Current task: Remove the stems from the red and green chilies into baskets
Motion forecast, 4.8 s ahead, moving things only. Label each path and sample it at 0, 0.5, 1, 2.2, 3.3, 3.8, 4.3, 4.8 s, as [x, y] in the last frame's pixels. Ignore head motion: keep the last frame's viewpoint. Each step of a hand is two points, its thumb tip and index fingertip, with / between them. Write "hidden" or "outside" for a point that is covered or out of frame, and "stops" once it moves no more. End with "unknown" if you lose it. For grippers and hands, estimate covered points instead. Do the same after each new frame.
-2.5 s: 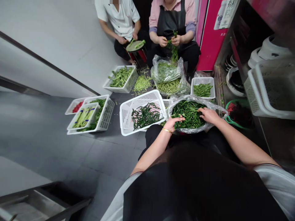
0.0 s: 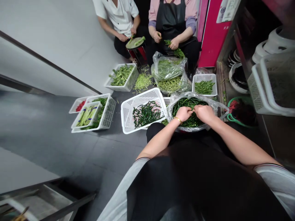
bunch of green chilies: [191, 112] [177, 114] [182, 111] [181, 113] [181, 113] [179, 115] [175, 118] [184, 118]
left hand: [194, 113]/[190, 116] [182, 111]/[180, 112] [189, 110]/[187, 109] [185, 106]/[184, 108] [189, 115]/[187, 114] [187, 110]/[183, 115] [180, 113]/[180, 112] [189, 118]/[186, 116]
right hand: [195, 109]/[196, 110] [191, 117]/[190, 117] [187, 114]/[188, 117] [184, 115]/[186, 120] [194, 113]/[195, 115] [194, 111]/[195, 114] [190, 117]/[191, 117] [195, 111]/[198, 113]

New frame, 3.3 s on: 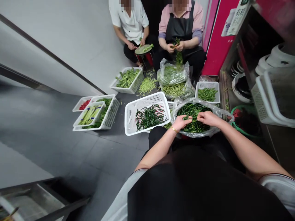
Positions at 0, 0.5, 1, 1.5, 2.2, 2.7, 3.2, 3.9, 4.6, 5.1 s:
bunch of green chilies: [186, 118] [184, 120] [180, 122] [188, 123] [190, 121] [186, 122] [178, 121] [181, 118] [179, 121] [177, 121]
left hand: [194, 120]/[192, 119] [192, 115]/[188, 120] [185, 118]/[185, 117] [193, 123]/[190, 121] [197, 120]/[193, 120] [189, 113]/[188, 118] [187, 117]/[184, 116] [191, 117]/[187, 116] [184, 116]/[183, 115] [185, 116]/[183, 116]
right hand: [199, 119]/[199, 121] [199, 117]/[200, 120] [194, 123]/[195, 123] [200, 117]/[203, 119] [195, 122]/[198, 126] [193, 120]/[195, 127] [192, 121]/[191, 120] [193, 118]/[194, 120] [196, 117]/[195, 117] [193, 122]/[192, 122]

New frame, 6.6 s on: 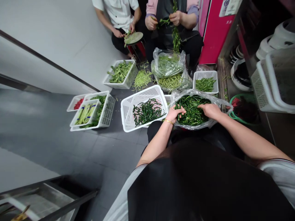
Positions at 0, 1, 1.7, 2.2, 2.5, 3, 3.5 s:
bunch of green chilies: [179, 112] [184, 116] [186, 111] [182, 110] [177, 106] [184, 107] hidden
left hand: [186, 109]/[183, 108] [191, 117]/[188, 117] [195, 113]/[192, 112] [190, 112]/[186, 110] [183, 104]/[180, 105] [191, 107]/[186, 105] unknown
right hand: [203, 108]/[198, 107] [194, 107]/[195, 112] [194, 105]/[193, 107] [191, 116]/[191, 114] [191, 108]/[195, 112] [186, 114]/[192, 119] [184, 121]/[185, 120]

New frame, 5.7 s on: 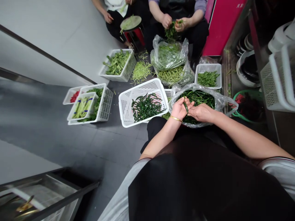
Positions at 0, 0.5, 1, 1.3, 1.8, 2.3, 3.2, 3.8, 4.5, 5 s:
bunch of green chilies: [185, 106] [183, 110] [183, 110] [182, 107] [187, 104] [181, 104] [173, 105] [186, 111] [182, 113] [180, 110]
left hand: [184, 96]/[186, 97] [192, 105]/[187, 105] [192, 105]/[188, 107] [189, 104]/[187, 104] [196, 102]/[192, 100] [190, 100]/[188, 102] [178, 96]/[177, 100] [193, 104]/[190, 108] [191, 104]/[187, 108] [186, 101]/[183, 105]
right hand: [189, 113]/[191, 113] [199, 112]/[199, 113] [199, 115]/[198, 114] [199, 104]/[199, 104] [192, 99]/[194, 99] [191, 104]/[191, 110] [196, 107]/[198, 107] [192, 112]/[194, 114] [197, 108]/[199, 109] [193, 109]/[196, 107]

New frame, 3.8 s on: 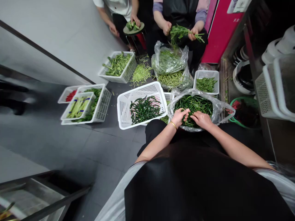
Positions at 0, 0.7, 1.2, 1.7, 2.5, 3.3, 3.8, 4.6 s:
bunch of green chilies: [184, 115] [181, 116] [179, 114] [183, 116] [178, 111] [176, 114] [185, 118] [182, 118]
left hand: [192, 108]/[189, 112] [189, 108]/[186, 112] [185, 105]/[182, 109] [192, 107]/[188, 110] [187, 107]/[182, 109] [184, 111]/[182, 111] [192, 109]/[190, 110] [188, 110]/[185, 112]
right hand: [191, 117]/[192, 118] [195, 112]/[197, 114] [192, 113]/[195, 112] [191, 115]/[193, 116] [188, 105]/[188, 106] [195, 105]/[196, 106] [188, 116]/[191, 121] [191, 112]/[193, 115]

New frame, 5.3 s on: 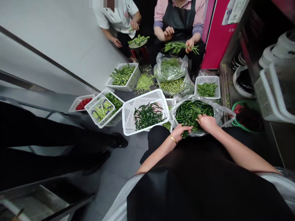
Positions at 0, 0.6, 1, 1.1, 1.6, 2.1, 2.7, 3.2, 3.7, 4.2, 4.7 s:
bunch of green chilies: [185, 132] [187, 117] [185, 123] [185, 126] [176, 119] [178, 114] [179, 132] [177, 119] [175, 118] [182, 129] [178, 125]
left hand: [192, 126]/[190, 127] [195, 114]/[191, 114] [191, 116]/[190, 119] [192, 119]/[191, 120] [179, 113]/[177, 115] [185, 108]/[184, 110] [180, 130]/[180, 129] [183, 117]/[180, 116] [184, 119]/[180, 118] [190, 125]/[187, 124] [184, 121]/[182, 120]
right hand: [195, 119]/[198, 119] [191, 110]/[194, 113] [189, 124]/[193, 128] [188, 129]/[192, 133] [184, 112]/[185, 111] [187, 114]/[188, 117] [186, 136]/[192, 141] [190, 119]/[193, 123] [188, 118]/[189, 120] [188, 121]/[191, 123] [191, 116]/[194, 116]

